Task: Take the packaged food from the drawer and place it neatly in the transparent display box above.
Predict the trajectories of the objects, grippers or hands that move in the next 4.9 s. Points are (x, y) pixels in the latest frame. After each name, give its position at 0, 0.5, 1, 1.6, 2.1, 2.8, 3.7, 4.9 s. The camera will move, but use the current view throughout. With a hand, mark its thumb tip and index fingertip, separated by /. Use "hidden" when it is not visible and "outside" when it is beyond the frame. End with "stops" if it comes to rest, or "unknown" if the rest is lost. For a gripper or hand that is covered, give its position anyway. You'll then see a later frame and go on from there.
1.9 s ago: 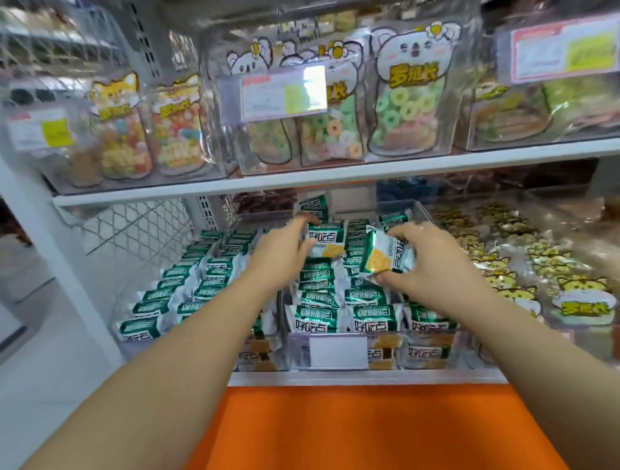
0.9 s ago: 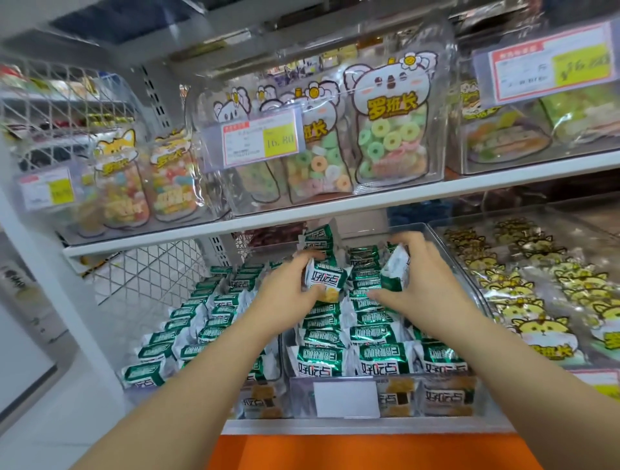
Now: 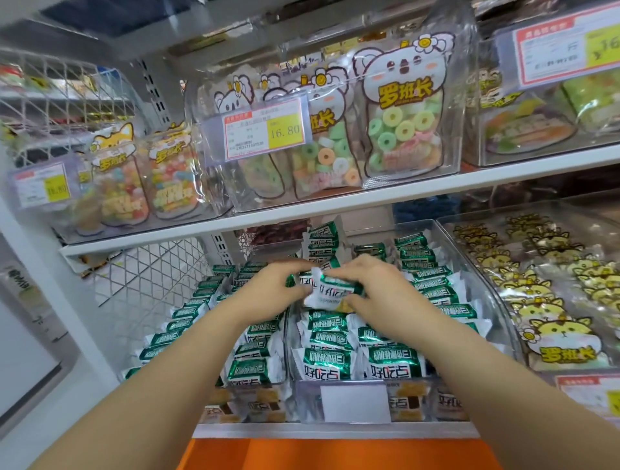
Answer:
green and white cracker packet: (329, 291) (327, 289) (329, 292) (319, 300) stops
green and white cracker packet: hidden hidden hidden hidden outside outside outside (375, 274)
green and white cracker packet: hidden hidden hidden hidden outside outside outside (299, 335)
green and white cracker packet: hidden hidden hidden hidden hidden hidden outside (302, 288)
left hand: (311, 285)/(320, 262) (328, 289)/(325, 258) (326, 292)/(333, 261) (339, 402)/(361, 380) outside outside outside/(388, 451) (316, 290)/(312, 248)
right hand: (345, 292)/(319, 261) (318, 302)/(324, 250) (307, 313)/(321, 263) (384, 375)/(377, 372) outside outside outside (374, 277)/(399, 242)

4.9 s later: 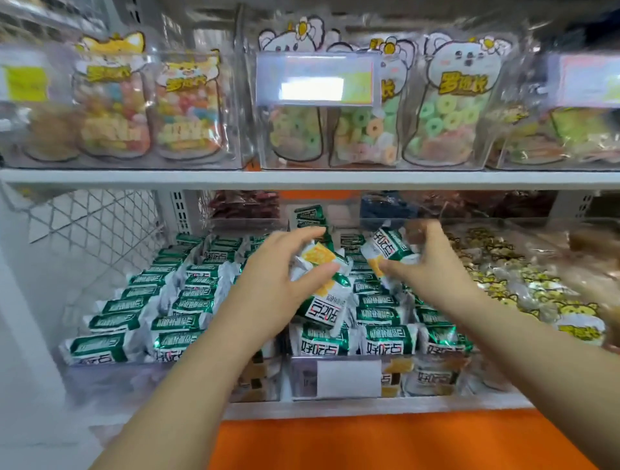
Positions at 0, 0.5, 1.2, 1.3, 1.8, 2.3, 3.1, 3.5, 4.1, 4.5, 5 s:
green and white cracker packet: (387, 254) (351, 226) (338, 223) (338, 223) (338, 223) (338, 223) hidden hidden hidden hidden hidden
green and white cracker packet: (325, 302) (314, 282) (311, 287) (312, 285) (336, 279) (384, 242) (351, 229) (340, 228) hidden hidden hidden
green and white cracker packet: (320, 259) (314, 247) (307, 250) (310, 248) (324, 241) (304, 235) (290, 232) (305, 230) (363, 241) (355, 237) (355, 239)
left hand: (338, 261)/(331, 220) (323, 244)/(320, 212) (316, 248)/(314, 218) (317, 245)/(312, 217) (329, 242)/(311, 231) (295, 234)/(283, 213) (289, 231)/(287, 224) (304, 231)/(294, 223) (319, 271)/(320, 238) (317, 271)/(319, 238) (323, 281)/(329, 257)
right hand: (376, 259)/(399, 230) (355, 230)/(351, 211) (364, 228)/(346, 220) (368, 230)/(359, 233) (342, 292)/(348, 271) (377, 235)/(391, 218) (358, 236)/(349, 216) (340, 221)/(340, 216) (366, 239)/(358, 218) (369, 237)/(350, 217) (385, 270)/(366, 249)

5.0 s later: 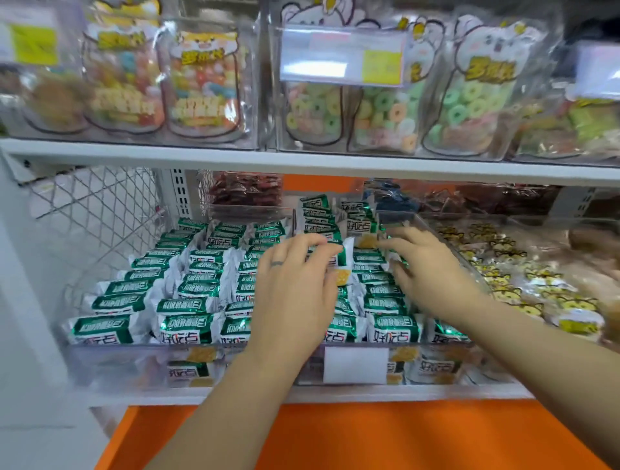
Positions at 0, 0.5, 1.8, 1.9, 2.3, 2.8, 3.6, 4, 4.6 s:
pair of green and white cracker packets: hidden outside outside outside outside (436, 278) (369, 240) (361, 241) (380, 248)
green and white cracker packet: hidden outside outside outside outside (371, 314) (314, 273) (312, 283) (333, 324)
green and white cracker packet: hidden hidden outside outside (400, 442) (355, 269) (317, 248) (319, 254) (326, 282)
left hand: (333, 269)/(340, 246) outside outside outside outside/(401, 396) (373, 305)/(348, 240) (330, 274)/(299, 223) (330, 280)/(301, 225) (349, 319)/(315, 276)
right hand: (393, 261)/(374, 240) outside outside outside outside/(426, 458) (412, 289)/(419, 242) (363, 242)/(360, 215) (371, 242)/(363, 221) (354, 350)/(350, 277)

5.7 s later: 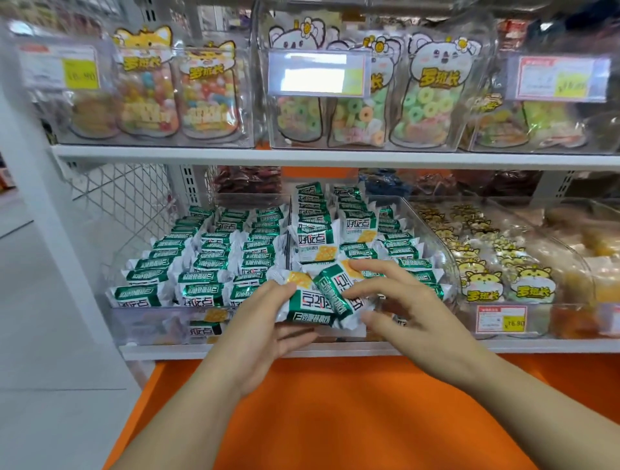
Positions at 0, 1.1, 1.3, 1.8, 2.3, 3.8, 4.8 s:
green and white cracker packet: (342, 290) (350, 234) (349, 231) (349, 231) hidden hidden hidden
green and white cracker packet: (304, 299) (289, 273) (289, 281) (336, 270) (361, 236) (364, 240) (364, 240)
left hand: (299, 286)/(310, 289) (290, 273)/(279, 252) (288, 273)/(279, 257) (304, 286)/(309, 269) (314, 299)/(318, 268) (449, 447)/(460, 443) outside
right hand: (352, 310)/(341, 301) (359, 227)/(364, 214) (362, 217)/(366, 201) (339, 273)/(334, 232) (363, 233)/(373, 219) (555, 430)/(555, 437) unknown

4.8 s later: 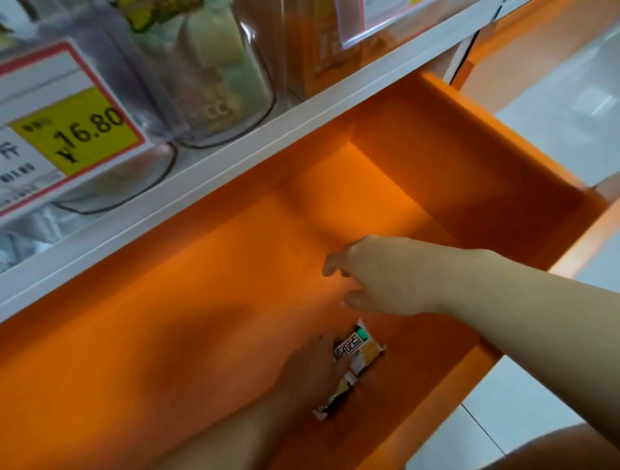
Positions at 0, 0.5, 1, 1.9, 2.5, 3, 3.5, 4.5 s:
green and white cracker packet: (358, 348) (340, 341) hidden hidden hidden hidden hidden hidden
green and white cracker packet: (335, 395) (326, 372) hidden hidden hidden hidden hidden hidden
left hand: (353, 350)/(346, 329) (327, 335)/(316, 324) outside unknown

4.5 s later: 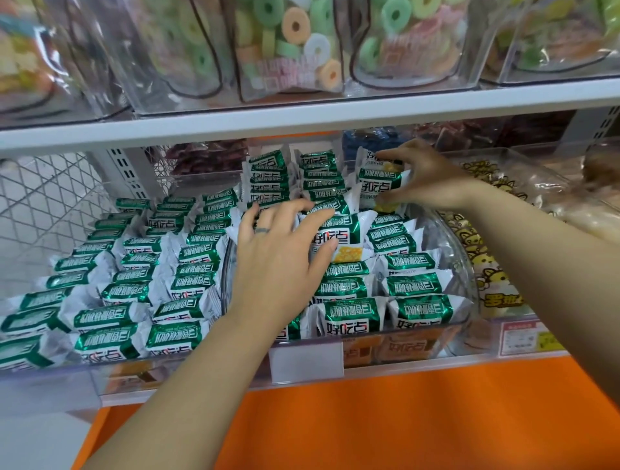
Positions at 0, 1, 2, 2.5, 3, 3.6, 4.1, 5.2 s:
green and white cracker packet: (338, 237) (338, 237) (338, 237) (338, 237) (330, 240) (328, 233) (316, 238) hidden
green and white cracker packet: (380, 187) (376, 177) (372, 171) (375, 175) (375, 175) (375, 175) (375, 175) hidden
left hand: (332, 235)/(327, 212) (332, 235)/(327, 211) (332, 235)/(327, 212) (317, 264)/(316, 237) (127, 394)/(160, 373) (285, 296)/(287, 245) (151, 403)/(184, 381) outside
right hand: (373, 196)/(372, 148) (379, 184)/(362, 151) (400, 198)/(367, 159) (378, 219)/(355, 197) (367, 227)/(346, 219) (334, 236)/(322, 195) (268, 302)/(264, 263) outside

